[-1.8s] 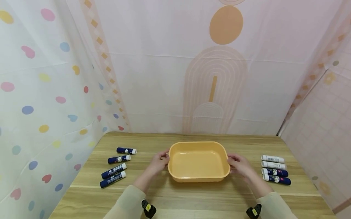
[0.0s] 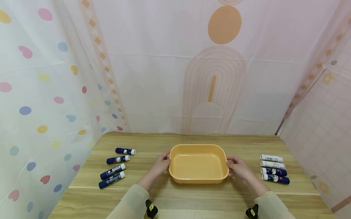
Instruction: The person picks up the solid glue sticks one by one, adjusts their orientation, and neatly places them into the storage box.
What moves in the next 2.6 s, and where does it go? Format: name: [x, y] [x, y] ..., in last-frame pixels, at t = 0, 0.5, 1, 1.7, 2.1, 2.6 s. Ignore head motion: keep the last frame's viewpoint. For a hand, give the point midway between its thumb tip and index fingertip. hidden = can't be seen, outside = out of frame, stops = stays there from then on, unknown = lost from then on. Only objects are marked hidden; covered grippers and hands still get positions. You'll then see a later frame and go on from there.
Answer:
white glue stick: [271, 158] [271, 158] [271, 158] [271, 158] [270, 158] [262, 148]
right hand: [216, 160] [217, 159] [236, 150] [258, 157] [257, 157] [250, 144]

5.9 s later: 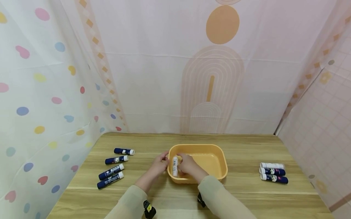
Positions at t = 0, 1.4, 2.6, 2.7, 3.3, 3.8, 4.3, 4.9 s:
white glue stick: [273, 165] [273, 165] [269, 162] [268, 162] [260, 148] [255, 145] [236, 144] [199, 158]
right hand: [170, 159] [236, 148] [256, 158] [255, 158] [248, 143] [247, 138] [229, 139] [190, 155]

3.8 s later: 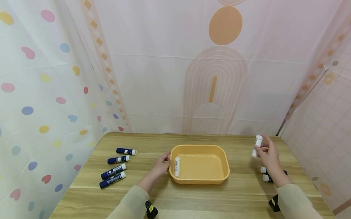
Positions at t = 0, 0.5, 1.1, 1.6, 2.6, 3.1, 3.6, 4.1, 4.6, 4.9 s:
white glue stick: [257, 146] [239, 145] [201, 158] [186, 165] [182, 167] stops
right hand: [249, 139] [231, 140] [192, 155] [177, 159] [173, 161] [178, 156] [196, 158] [233, 160] [256, 162] [260, 166]

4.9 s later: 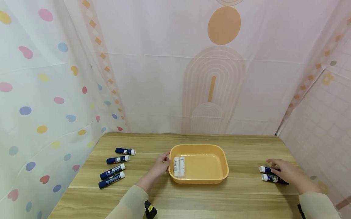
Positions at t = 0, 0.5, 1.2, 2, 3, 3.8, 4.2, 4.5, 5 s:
navy glue stick with cartoon label: [272, 171] [271, 168] [257, 155] [241, 149] [193, 164] [189, 166] stops
right hand: [259, 165] [258, 164] [244, 151] [234, 146] [183, 156] [178, 161] [177, 160] [178, 158] [188, 154]

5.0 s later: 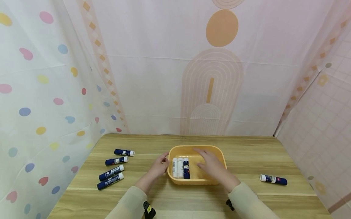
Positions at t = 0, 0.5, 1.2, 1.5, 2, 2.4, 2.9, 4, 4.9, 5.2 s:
navy glue stick with cartoon label: [274, 179] [274, 179] [274, 179] [274, 179] [273, 179] [268, 174] [260, 169] [223, 160] [197, 165] [194, 167]
right hand: [187, 155] [206, 156] [241, 166] [253, 173] [260, 175] [256, 170] [248, 163] [214, 158] [186, 159] [183, 163]

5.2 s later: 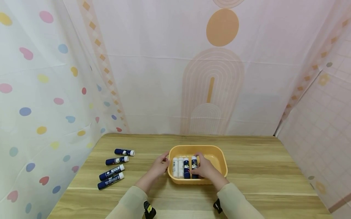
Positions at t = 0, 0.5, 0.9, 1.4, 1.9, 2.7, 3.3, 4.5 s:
navy glue stick with white cap: [111, 181] [111, 181] [111, 181] [111, 181] [111, 181] [111, 180] [113, 180] [144, 159]
left hand: [162, 155] [162, 155] [162, 154] [159, 155] [143, 160] [114, 172] [112, 177] [138, 153]
right hand: [184, 162] [181, 163] [182, 162] [196, 155] [215, 154] stops

